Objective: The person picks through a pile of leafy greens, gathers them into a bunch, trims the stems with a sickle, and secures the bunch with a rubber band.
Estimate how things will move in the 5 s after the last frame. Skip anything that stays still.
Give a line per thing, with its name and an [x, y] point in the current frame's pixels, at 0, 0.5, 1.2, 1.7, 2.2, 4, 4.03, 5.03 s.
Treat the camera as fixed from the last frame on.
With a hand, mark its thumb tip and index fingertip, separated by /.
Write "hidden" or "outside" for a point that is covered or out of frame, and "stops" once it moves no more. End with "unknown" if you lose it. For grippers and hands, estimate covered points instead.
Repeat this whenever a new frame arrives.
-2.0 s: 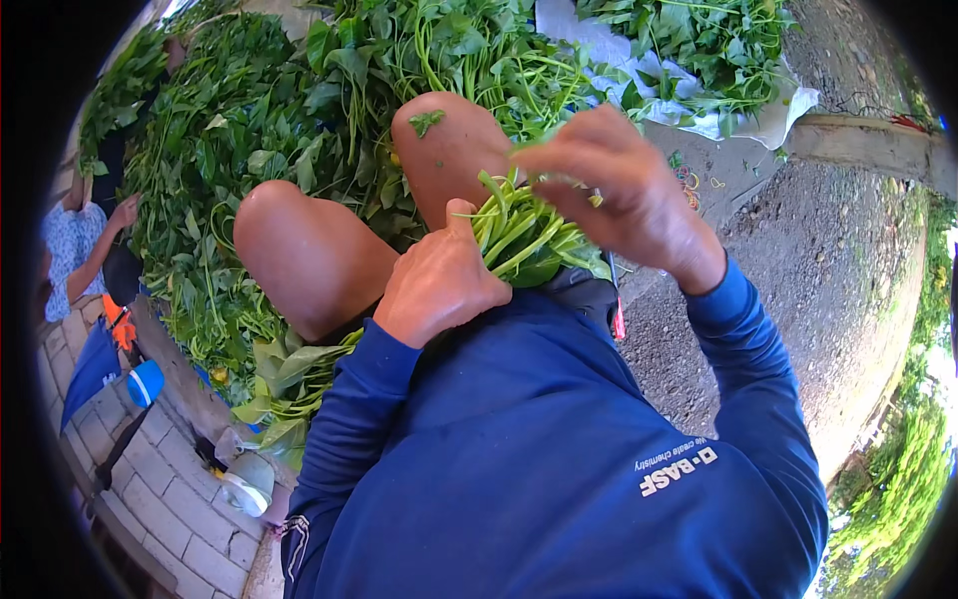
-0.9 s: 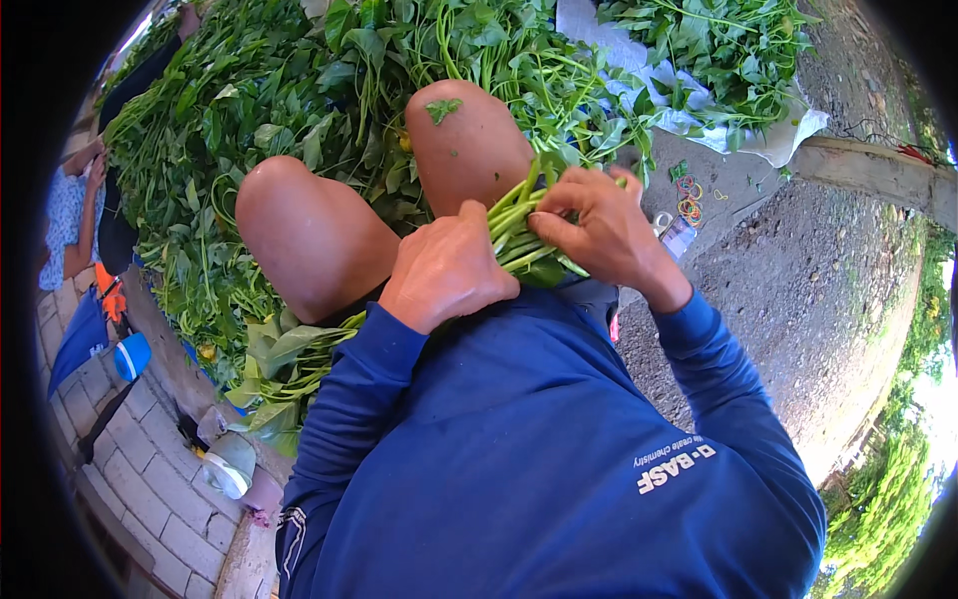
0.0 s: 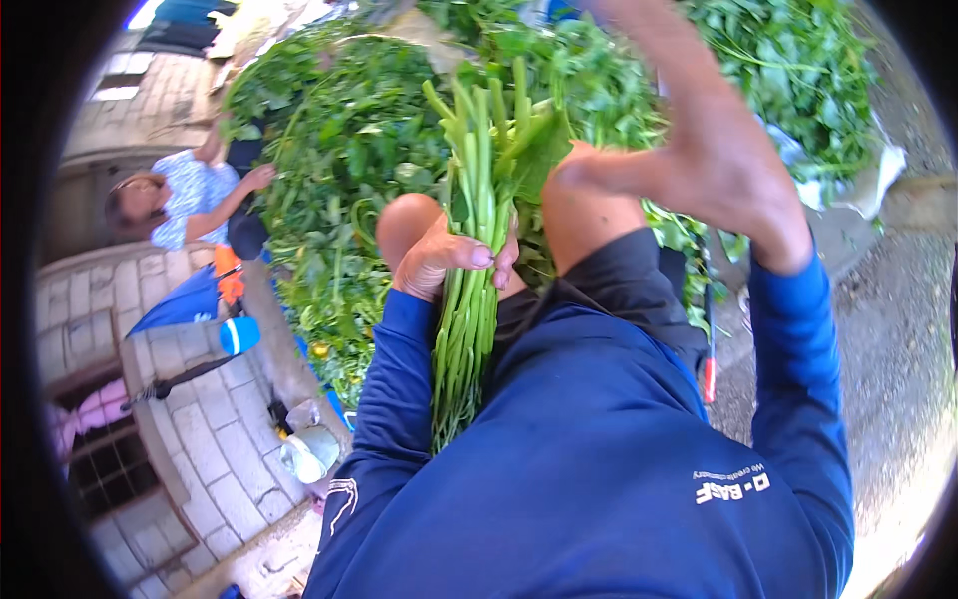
bunch of leafy green stems: [472, 285] [463, 264] [436, 311] [446, 292] [453, 291] [401, 364] [400, 365] [355, 390]
sickle with red-tipped handle: [708, 307] [708, 307] [708, 307] hidden hidden [702, 313] [704, 319] [340, 272]
left hand: [486, 259]/[514, 218] [477, 247]/[498, 200] [432, 297]/[467, 248] [447, 267]/[495, 231] [494, 228]/[452, 175] [384, 335]/[384, 298] [383, 334]/[385, 296] [345, 368]/[344, 340]
right hand: [598, 122]/[578, 18] [505, 168]/[539, 94] [485, 191]/[455, 175] [396, 211]/[389, 128] [407, 137]/[407, 101] [697, 278]/[707, 275] [697, 278]/[708, 276] [363, 275]/[353, 224]

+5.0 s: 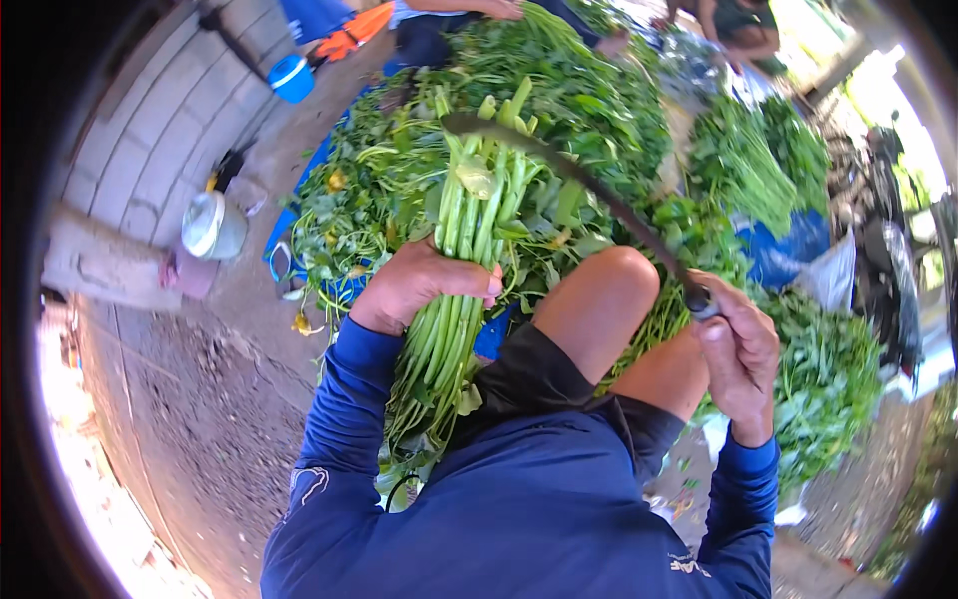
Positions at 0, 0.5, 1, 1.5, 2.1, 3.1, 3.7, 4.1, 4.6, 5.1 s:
bunch of leafy green stems: [454, 299] [394, 308] [375, 335] [368, 328] [402, 359] [658, 384] [634, 367] [638, 369] [642, 367] [646, 377]
sickle with red-tipped handle: [696, 297] [533, 229] [543, 225] [592, 237] [667, 213] [648, 478] [750, 485] stops
left hand: [490, 282]/[496, 254] [429, 287]/[425, 230] [403, 304]/[402, 277] [359, 323]/[400, 260] [357, 368]/[426, 308] [684, 382]/[688, 373] [673, 356]/[673, 346] [674, 367]/[679, 349] [674, 374]/[677, 353] [674, 406]/[686, 370]
right hand: [708, 324]/[703, 274] [571, 249]/[561, 208] [564, 234]/[551, 208] [603, 262]/[602, 219] [588, 177]/[597, 141] [661, 448]/[665, 450] [704, 356]/[695, 355] [714, 365]/[716, 360] [721, 352]/[737, 342] [714, 327]/[723, 314]

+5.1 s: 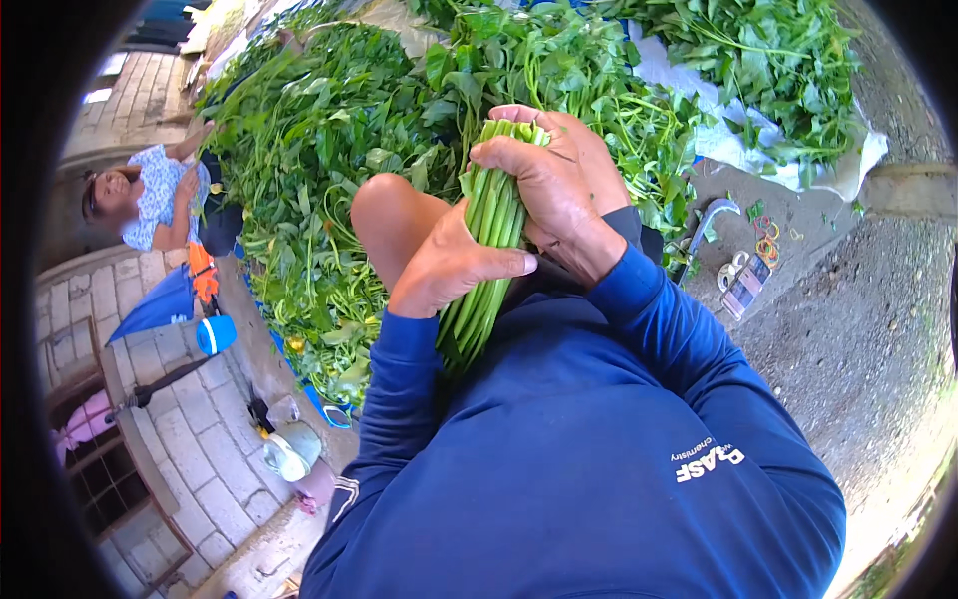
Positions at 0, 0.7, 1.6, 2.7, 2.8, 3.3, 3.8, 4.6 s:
bunch of leafy green stems: [482, 270] [394, 302] [394, 293] [477, 275] [493, 259] [549, 265] [532, 276] [524, 277]
left hand: [535, 259]/[529, 200] [398, 292]/[422, 239] [385, 252]/[406, 202] [493, 286]/[484, 256] [514, 271]/[503, 243] [566, 292]/[566, 266] [552, 298]/[552, 279] [551, 299]/[548, 274]
right hand: [477, 151]/[493, 117] [457, 99]/[465, 98] [388, 180]/[393, 179] [762, 224]/[762, 222] [761, 224]/[761, 222] [793, 224]/[797, 220] [795, 228]/[795, 226] [724, 213]/[713, 200]

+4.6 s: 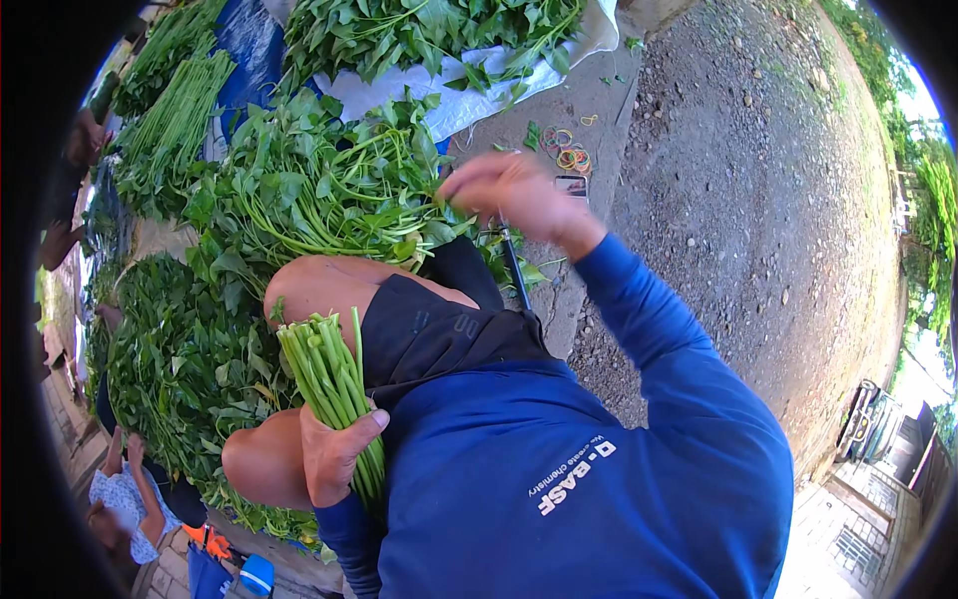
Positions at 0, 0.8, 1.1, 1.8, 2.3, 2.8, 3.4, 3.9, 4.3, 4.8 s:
bunch of leafy green stems: [349, 419] [356, 411] [396, 416] [386, 392] [360, 412] [343, 430] [345, 433] [326, 461] [277, 503] hidden
orange rubber band: hidden hidden hidden hidden [363, 393] [350, 411] [340, 414] [306, 429] [245, 477] hidden
left hand: [380, 417]/[364, 398] [268, 346]/[334, 326] [291, 309]/[345, 302] [331, 317]/[353, 343] [302, 366]/[329, 397] [281, 420]/[313, 409] [376, 449]/[334, 388] [328, 485]/[363, 419] [281, 510]/[266, 446] unknown
right hand: [470, 195]/[452, 193] [323, 390]/[296, 335] [361, 355]/[340, 303] [416, 252]/[423, 262] [428, 399]/[392, 399] [402, 342]/[395, 333] [332, 362]/[335, 391] [250, 416]/[264, 416] [212, 385]/[207, 351] unknown

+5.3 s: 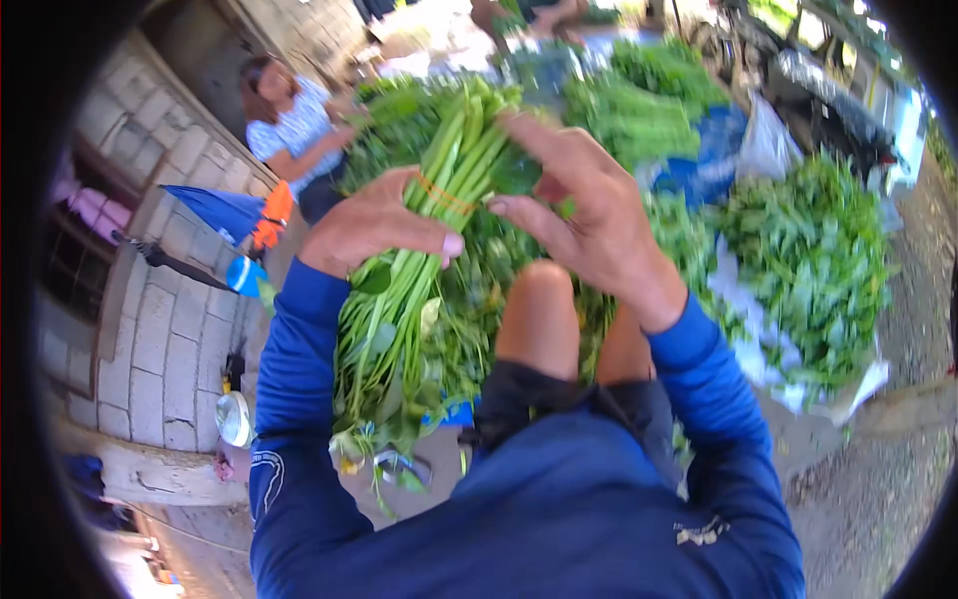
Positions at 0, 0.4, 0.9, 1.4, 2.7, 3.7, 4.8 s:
bunch of leafy green stems: [412, 270] [516, 352] [522, 351] [534, 350] [471, 303] [491, 82] [502, 124]
orange rubber band: [445, 195] [538, 305] [541, 299] [554, 308] [470, 261] outside hidden
left hand: [453, 236]/[462, 194] [544, 338]/[551, 316] [561, 334]/[555, 309] [570, 343]/[565, 311] [507, 300]/[501, 255] outside outside
right hand: [519, 193]/[523, 126] [637, 204]/[641, 182] [575, 248]/[575, 223] [587, 263]/[580, 237] [447, 208]/[456, 189] [449, 62]/[514, 0] [463, 137]/[508, 80]

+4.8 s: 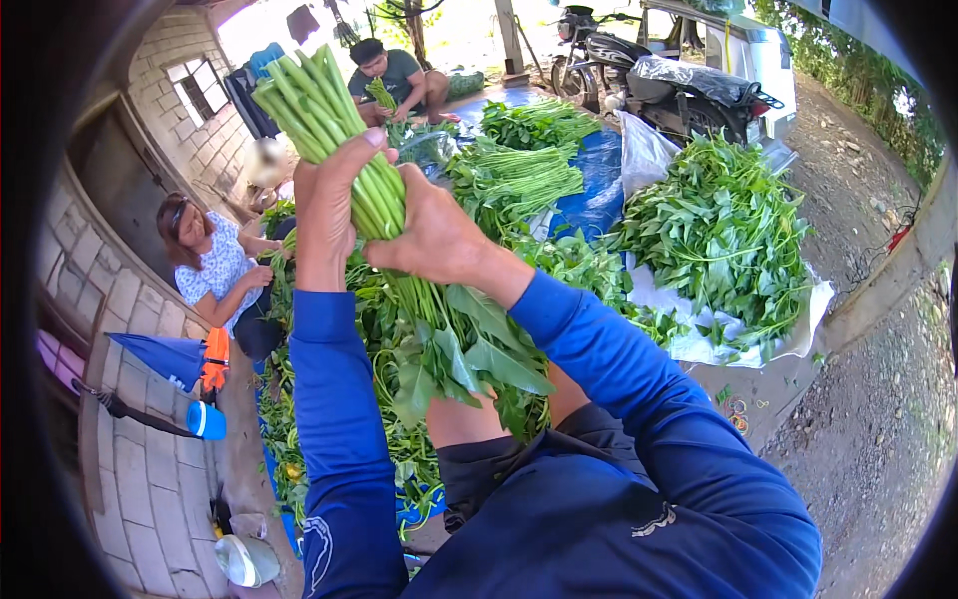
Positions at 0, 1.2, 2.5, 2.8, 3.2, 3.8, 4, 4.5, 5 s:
bunch of leafy green stems: [397, 232] [457, 143] hidden hidden hidden hidden hidden hidden hidden
single leafy green stem: hidden hidden hidden [567, 344] [602, 300] [532, 293] [508, 302] [477, 297] [475, 302]
thin leafy green stem: hidden hidden hidden hidden hidden hidden hidden [569, 351] [574, 325]
left hand: [371, 125]/[368, 120] [262, 366]/[260, 340] [429, 263]/[435, 250] [477, 292]/[473, 292] [491, 289]/[487, 287] [534, 283]/[538, 291] [507, 281]/[510, 286] [466, 262]/[473, 268] [467, 270]/[474, 277]
right hand: [369, 251]/[394, 190] [493, 157]/[535, 144] [577, 296]/[578, 296] [574, 350]/[575, 348] [594, 280]/[589, 280] [532, 320]/[537, 311] [519, 340]/[527, 329] [567, 365]/[567, 364] [574, 340]/[578, 337]

